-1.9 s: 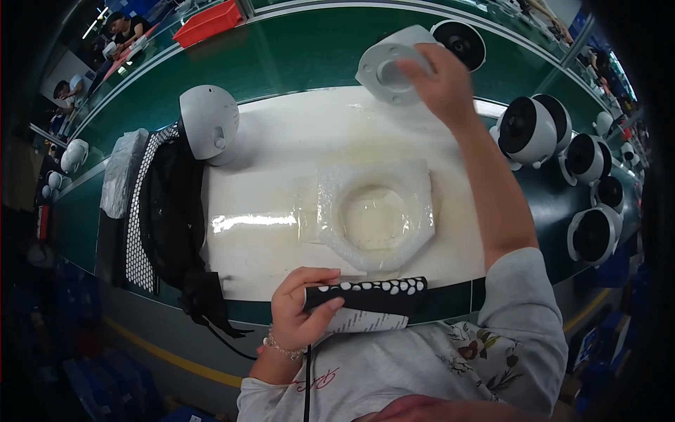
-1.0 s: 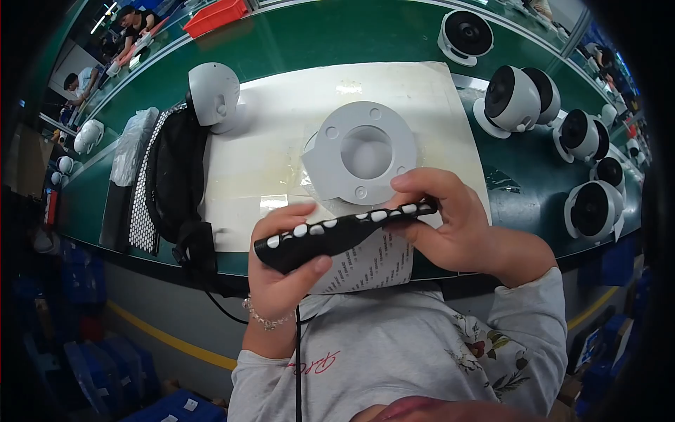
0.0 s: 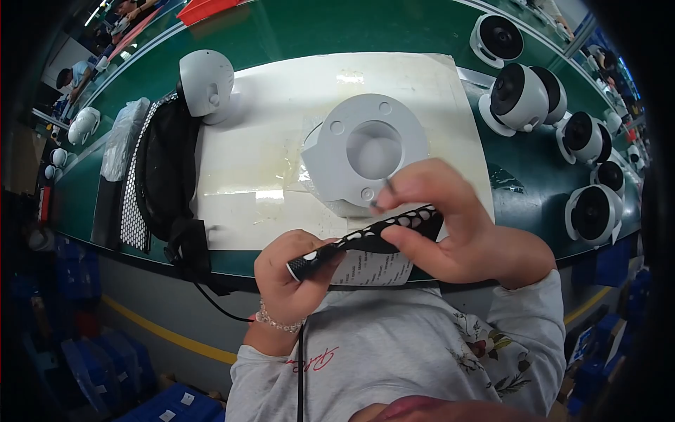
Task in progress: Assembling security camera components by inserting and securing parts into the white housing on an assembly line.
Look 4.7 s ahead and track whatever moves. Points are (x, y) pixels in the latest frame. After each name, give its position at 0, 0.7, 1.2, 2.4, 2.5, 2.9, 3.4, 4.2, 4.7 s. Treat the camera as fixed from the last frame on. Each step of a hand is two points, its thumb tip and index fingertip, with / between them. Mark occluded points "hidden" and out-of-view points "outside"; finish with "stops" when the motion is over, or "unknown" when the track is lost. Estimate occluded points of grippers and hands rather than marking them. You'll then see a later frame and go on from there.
black sheet of adhesive pads: (365, 238) (384, 236) (387, 237) (367, 231) (369, 231) (374, 228) (381, 226) (392, 254) (387, 253)
white round device with ring base: (366, 152) (365, 153) (363, 155) (357, 151) (359, 152) (362, 152) (365, 152) (355, 23) (423, 6)
small black round pad: hidden (387, 79) (376, 108) (341, 126) (341, 126) (341, 126) (341, 126) hidden hidden
small black round pad: hidden (402, 29) (403, 33) (371, 192) (372, 193) (370, 194) (370, 194) hidden hidden
left hand: (338, 250)/(328, 248) (343, 249)/(353, 225) (347, 252)/(359, 229) (360, 235)/(355, 218) (360, 234)/(355, 220) (354, 234)/(353, 219) (353, 237)/(352, 219) (348, 262)/(362, 243) (346, 268)/(358, 243)
right hand: (392, 234)/(393, 201) (402, 112)/(402, 33) (398, 124)/(394, 30) (387, 220)/(388, 191) (385, 229)/(389, 192) (399, 222)/(405, 219) (421, 203)/(429, 173) (382, 35)/(381, 29) (408, 82)/(413, 64)

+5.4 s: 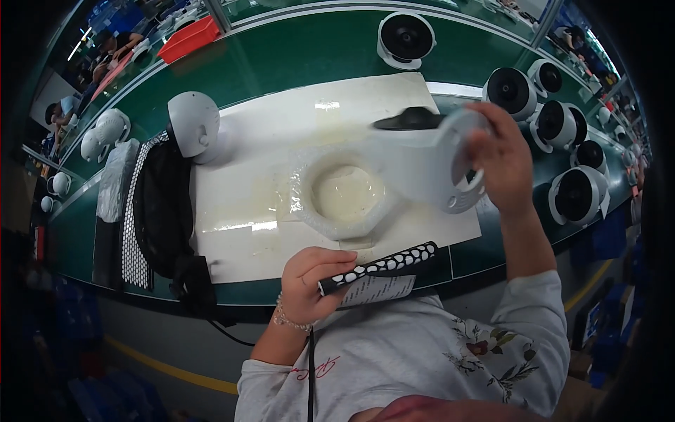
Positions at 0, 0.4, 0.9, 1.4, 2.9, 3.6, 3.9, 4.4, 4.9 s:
black sheet of adhesive pads: (377, 270) (333, 266) (326, 252) (321, 252) (388, 257) (390, 256) (389, 257) (386, 257) (381, 256)
white round device with ring base: (432, 158) (352, 172) (352, 172) (352, 172) (355, 176) (355, 179) (345, 188) (346, 185) (348, 179)
small black round pad: hidden hidden hidden hidden (367, 104) (355, 123) (335, 162) stops
small black round pad: hidden hidden hidden hidden (380, 61) (353, 58) (315, 105) (337, 125) (368, 213)
left hand: (350, 278)/(349, 266) (310, 277)/(301, 266) (303, 275)/(283, 264) (298, 267)/(282, 266) (352, 269)/(354, 250) (353, 271)/(358, 253) (355, 273)/(358, 255) (352, 274)/(358, 254) (350, 269)/(356, 250)
right hand: (473, 132)/(467, 106) (389, 144)/(386, 108) (395, 238)/(392, 198) (396, 234)/(392, 218) (383, 130)/(382, 58) (366, 126)/(354, 58) (342, 157)/(316, 103) (378, 177)/(343, 144) (385, 215)/(382, 211)

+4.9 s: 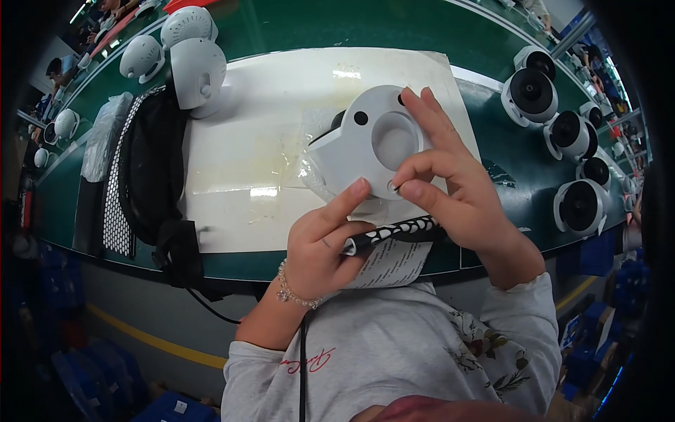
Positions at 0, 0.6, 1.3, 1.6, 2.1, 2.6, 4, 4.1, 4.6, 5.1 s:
black sheet of adhesive pads: (392, 235) (387, 233) (383, 236) (382, 237) (377, 245) (386, 246) (402, 246) (402, 251) (403, 260) (403, 259)
white round device with ring base: (371, 146) (376, 145) (379, 146) (379, 145) (386, 146) (388, 146) (397, 134) (391, 133) (451, 25) (477, 35)
left hand: (357, 247)/(367, 227) (363, 240)/(368, 223) (354, 245)/(364, 226) (360, 245)/(364, 226) (376, 255)/(371, 235) (366, 254)/(374, 234) (359, 254)/(372, 232) (362, 260)/(373, 236) (358, 271)/(376, 245) (366, 269)/(378, 246)
right hand: (407, 191)/(404, 186) (396, 243)/(402, 192) (400, 235)/(403, 228) (397, 238)/(403, 224) (391, 257)/(397, 229) (414, 242)/(412, 227) (386, 142)/(370, 97) (407, 126)/(393, 87) (434, 53)/(435, 54) (331, 42)/(339, 24)

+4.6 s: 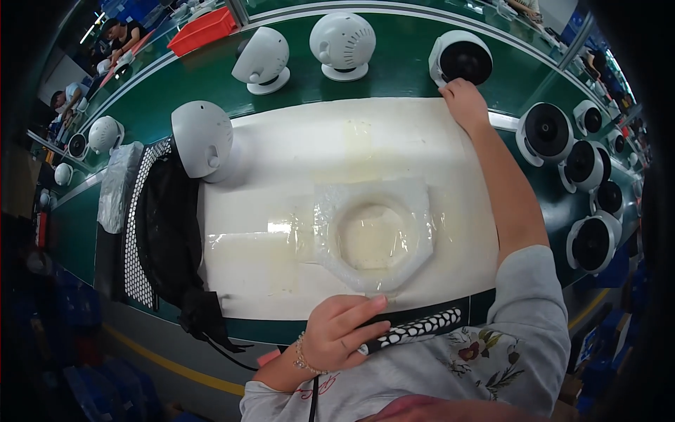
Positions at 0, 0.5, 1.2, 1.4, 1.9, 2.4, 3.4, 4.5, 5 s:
black sheet of adhesive pads: (410, 331) (411, 328) (398, 310) (399, 313) (366, 325) (352, 328) (347, 331) (400, 314) (401, 316)
white round device with ring base: (461, 60) (489, 70) stops
white round device with ring base: (343, 45) (343, 45) (383, 224) (392, 260) (392, 260) (392, 260) (392, 260) (388, 242) (383, 245)
small black round pad: hidden hidden hidden hidden hidden hidden hidden (406, 129) (388, 195)
small black round pad: hidden hidden hidden hidden hidden hidden hidden (425, 95) (401, 173)
left hand: (369, 339)/(386, 320) (377, 336)/(387, 319) (373, 313)/(368, 301) (370, 314)/(364, 305) (373, 325)/(366, 319) (369, 334)/(358, 321) (364, 329)/(350, 327) (381, 310)/(372, 303) (383, 312)/(375, 304)
right hand: (444, 91)/(445, 91) (338, 88)/(345, 66) (426, 158)/(412, 160) (426, 217)/(439, 168) (385, 333)/(386, 335) (388, 340)/(383, 358) (389, 362)/(371, 387) (423, 206)/(431, 123) (427, 231)/(402, 210)

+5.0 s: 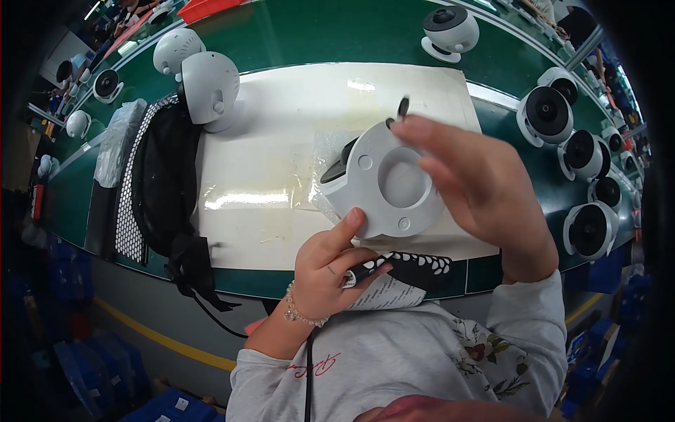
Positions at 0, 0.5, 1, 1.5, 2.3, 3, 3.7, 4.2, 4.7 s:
black sheet of adhesive pads: (399, 270) (399, 269) (399, 265) (394, 261) (395, 268) (402, 262) (395, 286) (390, 285) (387, 282)
white round device with ring base: (384, 179) (371, 187) (386, 180) (392, 186) (407, 190) (395, 175) (430, 19) (471, 25) (471, 25)
white round device with ring base: (450, 32) (450, 32) (450, 32) (450, 32) (450, 32) (450, 32) (450, 32) (450, 32) (559, 56)
small black round pad: (391, 123) (368, 163) (367, 156) (367, 156) (367, 156) (367, 156) hidden hidden hidden
small black round pad: (404, 107) (353, 92) (413, 211) (400, 215) (391, 213) (391, 213) hidden hidden hidden
left hand: (380, 266)/(372, 254) (380, 263)/(371, 253) (381, 260)/(368, 250) (379, 252)/(365, 244) (388, 268)/(360, 259) (379, 257)/(362, 248) (375, 293)/(360, 274) (373, 297)/(354, 275) (369, 288)/(353, 271)
right hand: (430, 164)/(406, 112) (392, 162)/(364, 107) (423, 217)/(430, 208) (422, 237)/(422, 221) (430, 266)/(440, 255) (449, 214)/(451, 176) (412, 53)/(414, 47) (507, 86)/(522, 87) (524, 83)/(535, 83)

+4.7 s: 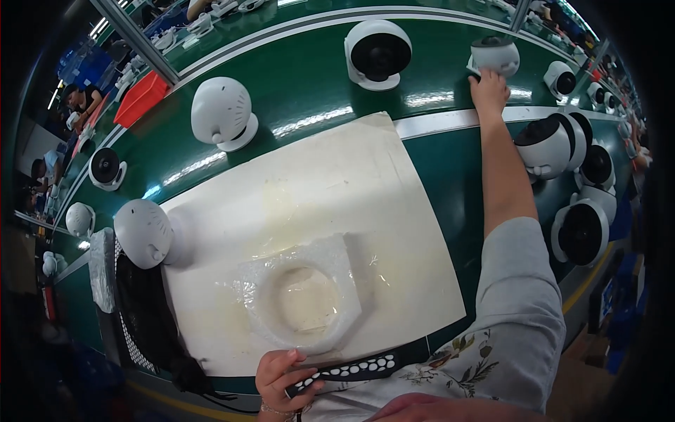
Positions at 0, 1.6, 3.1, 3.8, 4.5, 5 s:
black sheet of adhesive pads: (344, 372) (325, 380) (316, 378) (313, 383) (333, 366) (335, 364)
white round device with ring base: (494, 58) (286, 337) (286, 337) (286, 337) (287, 327) (286, 325)
white round device with ring base: (543, 146) (431, 147) (462, 162) stops
small black round pad: hidden hidden hidden hidden (291, 282) (260, 328)
small black round pad: hidden hidden hidden hidden (309, 251) (239, 282)
left hand: (327, 381)/(310, 369) (307, 375)/(290, 374) (304, 389)/(287, 389) (303, 388)/(286, 388) (315, 365)/(302, 364) (316, 363)/(304, 361)
right hand: (470, 77)/(483, 71) (418, 213)/(417, 185) (358, 381)/(353, 405) (357, 390)/outside (334, 304)/(298, 264) (273, 328)/(238, 279)

